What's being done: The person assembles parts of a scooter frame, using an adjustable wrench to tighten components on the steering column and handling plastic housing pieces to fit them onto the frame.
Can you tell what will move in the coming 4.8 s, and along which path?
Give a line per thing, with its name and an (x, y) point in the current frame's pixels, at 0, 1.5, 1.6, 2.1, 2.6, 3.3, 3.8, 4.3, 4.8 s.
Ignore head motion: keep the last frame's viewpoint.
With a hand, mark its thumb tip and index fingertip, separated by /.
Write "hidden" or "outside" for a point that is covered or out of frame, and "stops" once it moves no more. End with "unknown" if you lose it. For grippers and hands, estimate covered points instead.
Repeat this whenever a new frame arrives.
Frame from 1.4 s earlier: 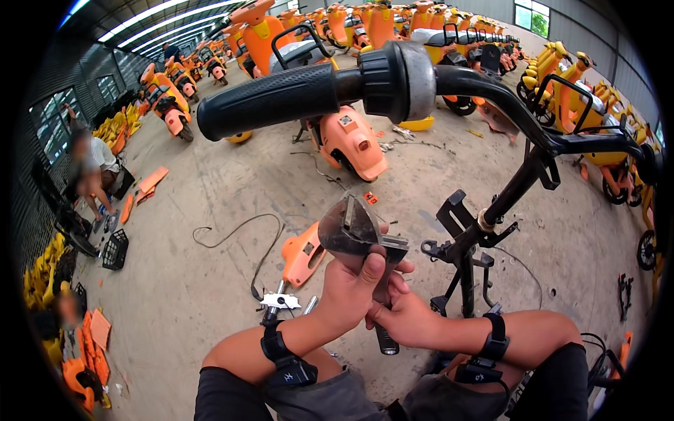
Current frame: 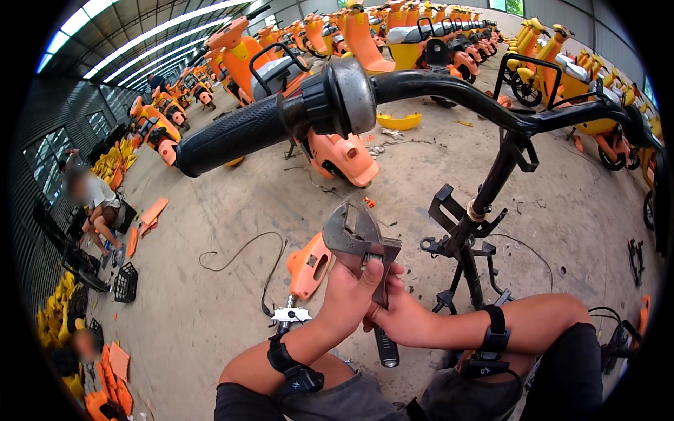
large steel adjustable wrench: (371, 272) (379, 284) (381, 287) (393, 286) (391, 287) (348, 256) (422, 270) (402, 256) (408, 242)
left hand: (376, 259)/(390, 265) (366, 275)/(399, 269) (374, 282)/(404, 276) (374, 280)/(413, 281) (383, 277)/(411, 289) (372, 257)/(380, 261) (413, 294)/(403, 301) (375, 277)/(362, 288) (387, 258)/(379, 246)
right hand: (360, 304)/(361, 301) (404, 249)/(393, 247) (403, 254)/(391, 257) (403, 248)/(393, 262) (407, 243)/(396, 258) (363, 244)/(374, 237) (460, 279)/(400, 278) (441, 259)/(399, 243) (447, 248)/(412, 229)

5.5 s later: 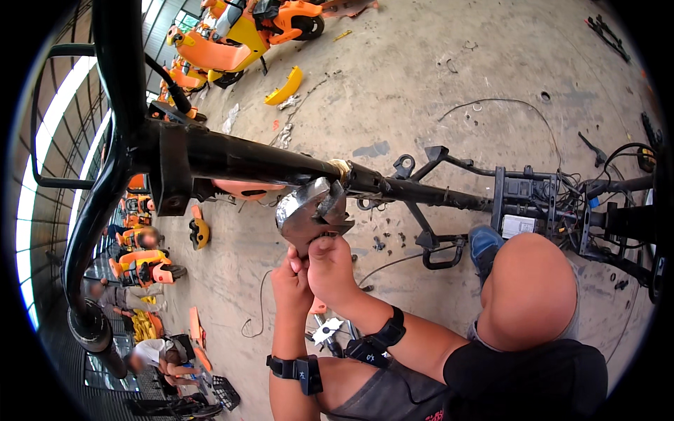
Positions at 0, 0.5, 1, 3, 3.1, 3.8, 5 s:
large steel adjustable wrench: (304, 237) (299, 240) (299, 246) (294, 247) (295, 244) (275, 241) (271, 250)
left hand: (305, 258)/(307, 254) (303, 253)/(304, 254) (294, 257)/(303, 263) (288, 270)/(284, 280) (289, 270)/(284, 281) (254, 272)/(235, 282) (211, 291)/(218, 304)
right hand: (319, 240)/(296, 239) (329, 231)/(286, 242) (321, 242)/(283, 241) (329, 235)/(278, 246) (330, 234)/(279, 246) (311, 234)/(257, 218) (301, 243)/(265, 235)

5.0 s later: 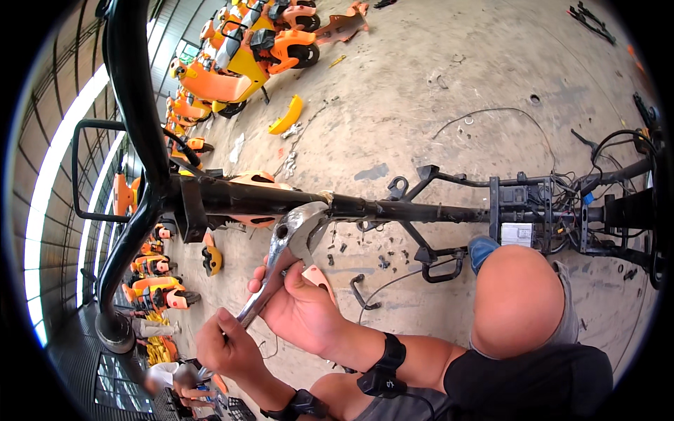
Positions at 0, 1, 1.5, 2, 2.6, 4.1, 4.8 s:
large steel adjustable wrench: (277, 269) (300, 260) (317, 249) (311, 258) (326, 257) (317, 267) (312, 244)
left hand: (225, 306)/(231, 318) (287, 294)/(278, 301) (297, 286)/(289, 293) (308, 285)/(302, 295) (332, 292)/(330, 287) (321, 297)/(320, 293) (296, 283)/(283, 271)
right hand: (302, 262)/(271, 256) (322, 250)/(288, 249) (313, 287)/(306, 273) outside/(274, 412) (190, 414)/(177, 413) (108, 335)/(118, 311) (116, 327)/(122, 321)

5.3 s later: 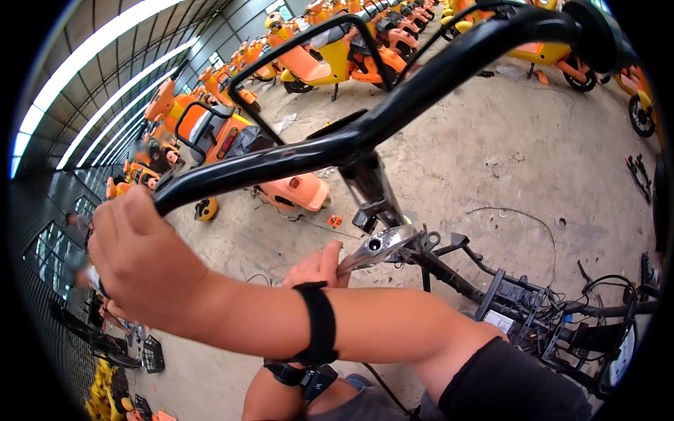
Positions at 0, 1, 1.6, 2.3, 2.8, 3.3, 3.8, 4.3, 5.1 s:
large steel adjustable wrench: (352, 261) (356, 258) (354, 259) (303, 268) (316, 264) (314, 243) (315, 281) (330, 288) (348, 289)
left hand: (343, 270)/(334, 248) (346, 265)/(336, 260) (344, 266)/(337, 263) (297, 279)/(288, 261) (299, 296)/(303, 278) (322, 285)/(306, 256) (323, 291)/(286, 277) (341, 293)/(312, 280) (345, 324)/(330, 283)
right hand: (105, 265)/(117, 237) (110, 249)/(118, 221) (116, 249)/(124, 233) (105, 271)/(115, 249) (114, 259)/(120, 244) (127, 276)/(109, 253) (342, 328)/(347, 304) (329, 297)/(318, 287) (375, 283)/(339, 277)

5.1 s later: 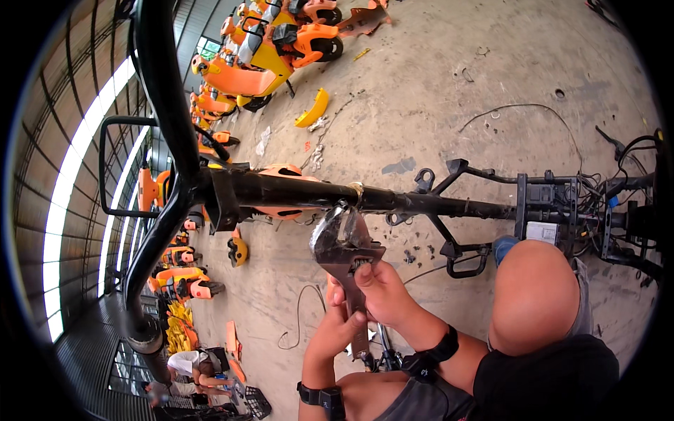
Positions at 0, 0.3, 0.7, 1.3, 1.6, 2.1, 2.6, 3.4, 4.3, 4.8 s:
large steel adjustable wrench: (351, 279) (344, 272) (339, 271) (338, 272) (337, 273) (337, 273) (339, 274) (338, 267) (335, 259) (340, 259)
left hand: (365, 313)/(340, 277) (354, 302)/(363, 310) (347, 291)/(350, 299) (347, 294)/(350, 308) (348, 295)/(350, 307) (346, 294)/(349, 307) (347, 295)/(349, 310) (346, 293)/(345, 305) (340, 287)/(340, 291) (340, 283)/(342, 287)
right hand: (362, 268)/(335, 273) (361, 262)/(329, 264) (359, 261)/(324, 262) (357, 264)/(323, 265) (356, 262)/(325, 264) (355, 256)/(328, 255) (350, 267)/(335, 250) (358, 251)/(330, 249) (353, 242)/(333, 248) (360, 248)/(334, 240)

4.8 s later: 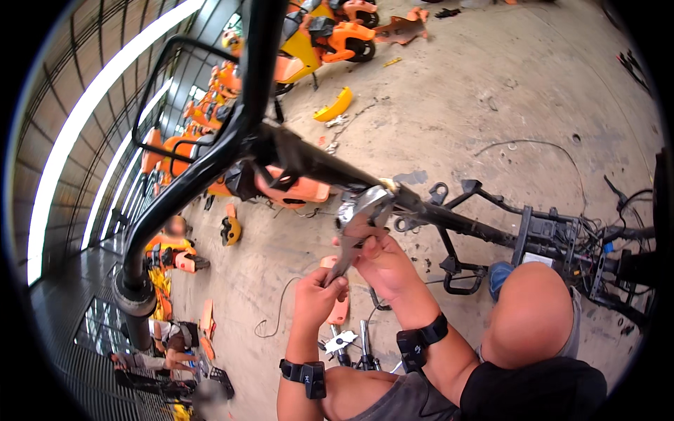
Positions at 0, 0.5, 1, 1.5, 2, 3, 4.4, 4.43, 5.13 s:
large steel adjustable wrench: (349, 250) (363, 240) (364, 244) (363, 242) (364, 245) (351, 248) (338, 248) stops
left hand: (341, 276)/(342, 280) (354, 264)/(341, 263) (364, 261)/(350, 267) (360, 264)/(344, 269) (363, 264)/(346, 269) (344, 275)/(326, 276) (313, 278)/(298, 285) stops
right hand: (375, 242)/(348, 230) (402, 223)/(367, 221) (401, 220)/(372, 214) (400, 221)/(375, 208) (405, 217)/(371, 215) (390, 233)/(356, 225) (368, 241)/(340, 228) (367, 242)/(340, 228) (365, 242)/(328, 236)

